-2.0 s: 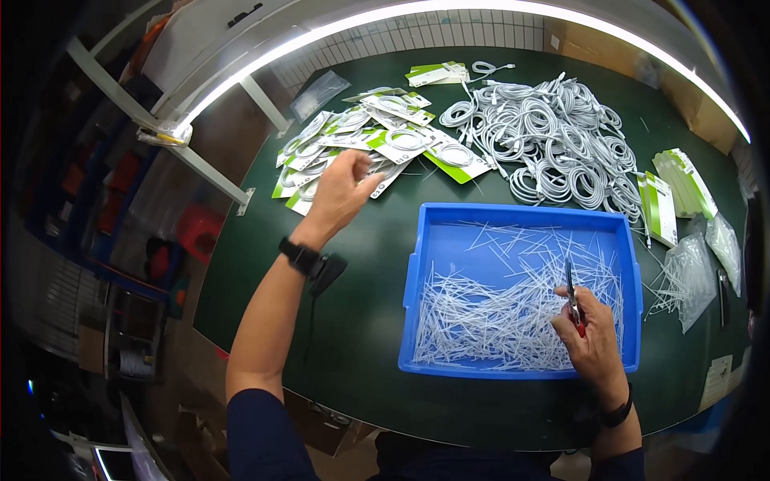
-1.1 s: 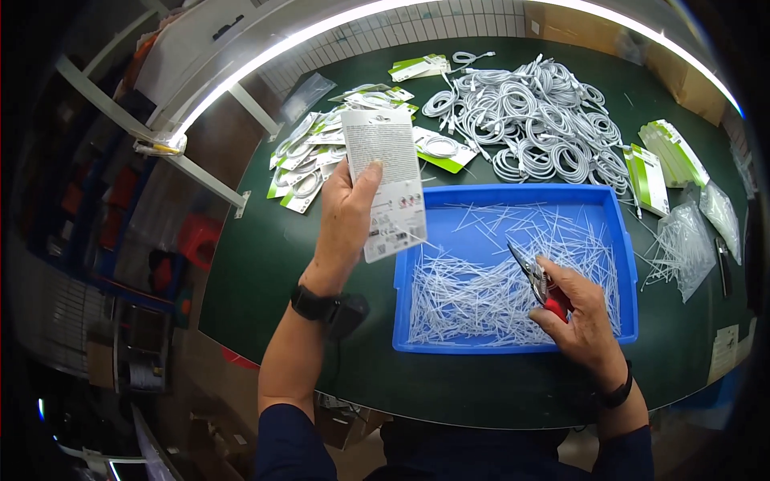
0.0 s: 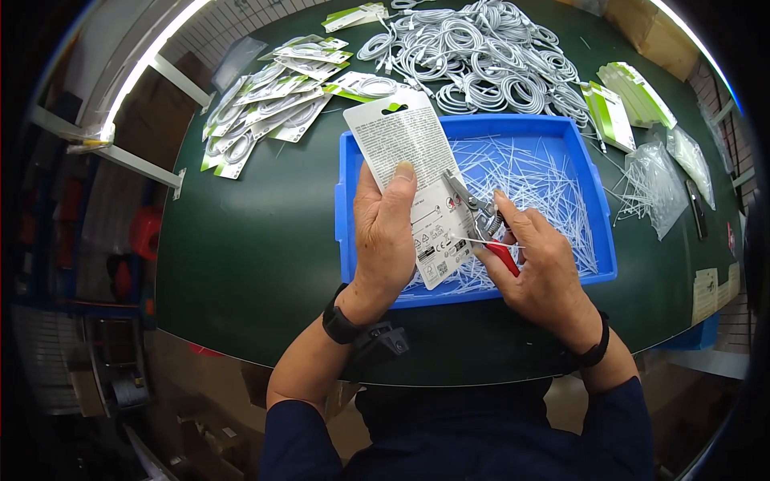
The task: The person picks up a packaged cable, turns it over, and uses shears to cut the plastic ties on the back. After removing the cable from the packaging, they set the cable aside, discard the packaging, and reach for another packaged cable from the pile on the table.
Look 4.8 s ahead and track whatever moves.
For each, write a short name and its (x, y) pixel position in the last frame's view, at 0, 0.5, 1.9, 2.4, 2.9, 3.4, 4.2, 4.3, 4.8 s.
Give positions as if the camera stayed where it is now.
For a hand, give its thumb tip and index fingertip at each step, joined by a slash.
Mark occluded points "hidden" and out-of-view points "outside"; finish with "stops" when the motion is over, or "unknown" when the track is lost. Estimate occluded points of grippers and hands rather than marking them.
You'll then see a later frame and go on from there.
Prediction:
red-handled metal shears: (484, 220) (469, 239) (466, 242) (459, 271) (532, 234) (463, 277) (446, 290) (446, 290) (449, 279)
green-white card with USB cable: (413, 186) (427, 198) (390, 187) (372, 204) (411, 196) (297, 234) (312, 232) (314, 233) (306, 231)
left hand: (401, 163)/(412, 145) (408, 159)/(431, 155) (346, 154)/(376, 145) (344, 176)/(365, 164) (407, 203)/(410, 164) (305, 146)/(328, 210) (298, 143)/(345, 221) (297, 146)/(347, 224) (298, 143)/(338, 217)
right hand: (486, 257)/(497, 193) (481, 278)/(477, 210) (479, 275)/(474, 213) (470, 295)/(458, 245) (533, 267)/(530, 221) (473, 312)/(460, 250) (469, 324)/(451, 262) (467, 323)/(449, 262) (471, 309)/(451, 253)

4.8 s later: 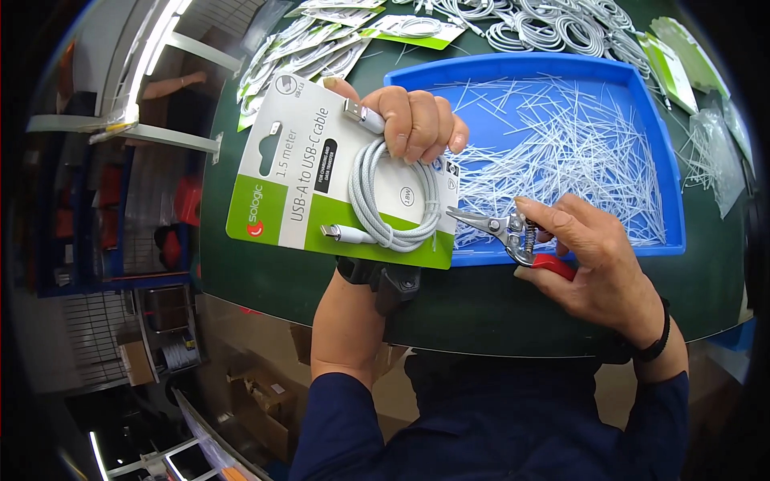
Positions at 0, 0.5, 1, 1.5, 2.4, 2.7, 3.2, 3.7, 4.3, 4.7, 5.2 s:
red-handled metal shears: (514, 234) (511, 237) (537, 199) (521, 228) (550, 199) (559, 177) (585, 159) (585, 127) (585, 174) (560, 174) (544, 180)
green-white card with USB cable: (345, 177) (356, 177) (344, 177) (404, 246) (277, 366) hidden hidden hidden hidden hidden hidden
green-white card with USB cable: (414, 30) (414, 30) (414, 30) (414, 30) (414, 30) (414, 30) (414, 30) (427, 22) (387, 60) (458, 156) (492, 199)
left hand: (330, 79)/(383, 159) (333, 85)/(400, 165) (309, 89)/(393, 158) (329, 194)/(419, 221) (258, 382)/(266, 368) (276, 366)/(284, 357) (302, 81)/(302, 72) (421, 36)/(434, 16) (344, 20)/(365, 13) (395, 99)/(438, 90) (456, 139)/(491, 137)
right hand: (535, 271)/(517, 204) (527, 273)/(516, 208) (517, 244)/(522, 202) (489, 267)/(499, 245) (535, 235)/(552, 190) (544, 218)/(550, 162) (583, 189)/(584, 128) (585, 168)/(585, 107) (581, 211)/(580, 142) (568, 225)/(571, 141) (552, 227)/(556, 150)

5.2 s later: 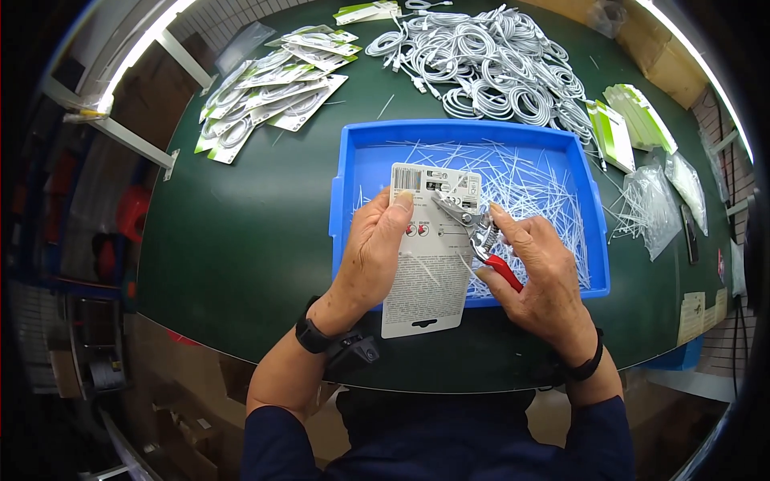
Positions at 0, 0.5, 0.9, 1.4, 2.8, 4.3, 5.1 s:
red-handled metal shears: (480, 233) (479, 255) (494, 275) (484, 270) (457, 277) (468, 255) (553, 216)
green-white card with USB cable: (430, 249) (436, 267) (425, 249) (423, 246) (426, 230) (354, 246) (407, 264)
left hand: (404, 192)/(436, 193) (421, 208)/(446, 213) (396, 193)/(424, 193) (381, 193)/(408, 184) (396, 182)/(417, 172) (391, 142)/(413, 210) (473, 183)/(489, 230)
right hand: (484, 275)/(493, 207) (489, 286)/(490, 229) (497, 307)/(502, 248) (494, 301)/(495, 246) (469, 312)/(473, 251) (489, 303)/(484, 225) (507, 256)/(520, 221)

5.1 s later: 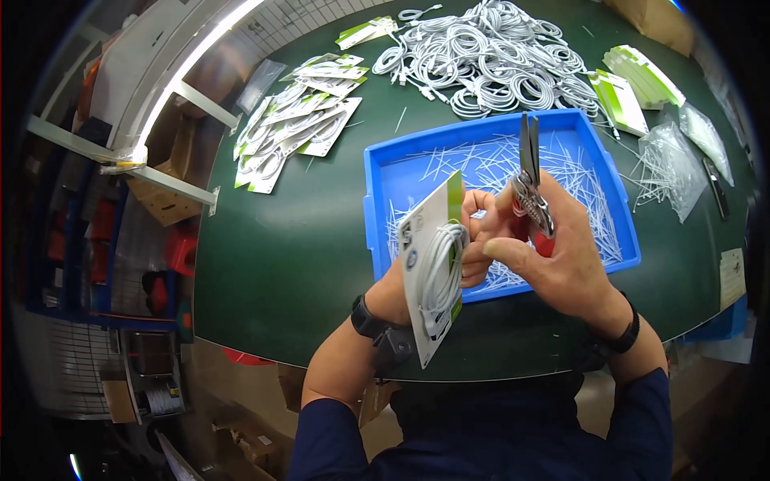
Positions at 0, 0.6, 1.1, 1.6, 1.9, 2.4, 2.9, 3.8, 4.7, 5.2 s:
red-handled metal shears: (531, 200) (495, 242) (478, 280) (538, 285) (536, 319) (511, 242) (469, 317) (500, 259) (499, 201) (494, 206)
green-white card with USB cable: (433, 265) (437, 280) (441, 298) (498, 276) (379, 329) hidden hidden hidden hidden hidden
green-white card with USB cable: hidden hidden hidden hidden hidden hidden hidden (242, 112) (419, 178) (427, 189)
left hand: (461, 186)/(483, 222) (467, 227)/(490, 226) (466, 256)/(475, 271) (438, 210)/(491, 225) (305, 272)/(371, 273) (254, 416)/(268, 404) (260, 164)/(254, 157) (256, 109)/(259, 100) (397, 163)/(409, 146) (410, 177)/(416, 155)
right hand: (497, 241)/(501, 209) (471, 248)/(486, 210) (450, 261)/(457, 251) (481, 289)/(486, 274) (484, 319)/(486, 305) (505, 268)/(508, 241) (487, 318)/(473, 282) (503, 264)/(490, 231) (507, 244)/(512, 177) (505, 241)/(504, 180)

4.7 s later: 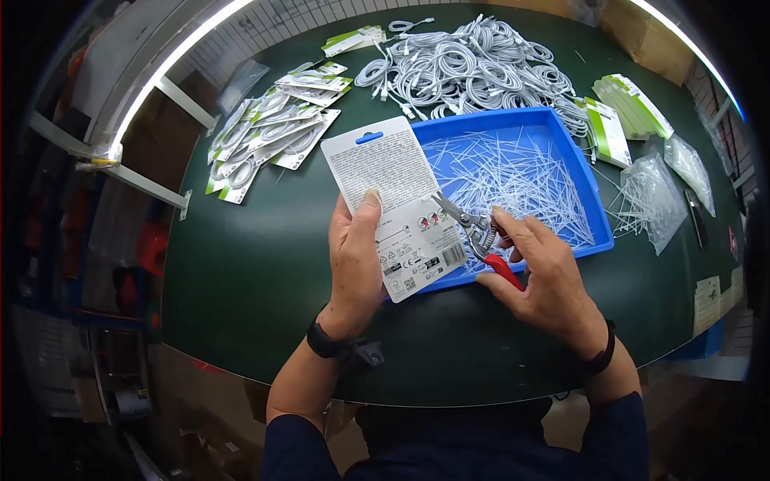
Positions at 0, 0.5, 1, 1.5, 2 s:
red-handled metal shears: (479, 236) (473, 241) (459, 258) (454, 267) (460, 266)
green-white card with USB cable: (395, 207) (403, 219) (401, 225) (418, 230) (375, 208)
left hand: (372, 190)/(387, 170) (385, 206)/(394, 180) (374, 196)/(400, 185) (388, 201)/(421, 191) (324, 187)/(359, 171)
right hand: (483, 282)/(495, 211) (481, 276)/(487, 214) (472, 296)/(471, 233) (467, 305)/(462, 244) (479, 301)/(469, 240)

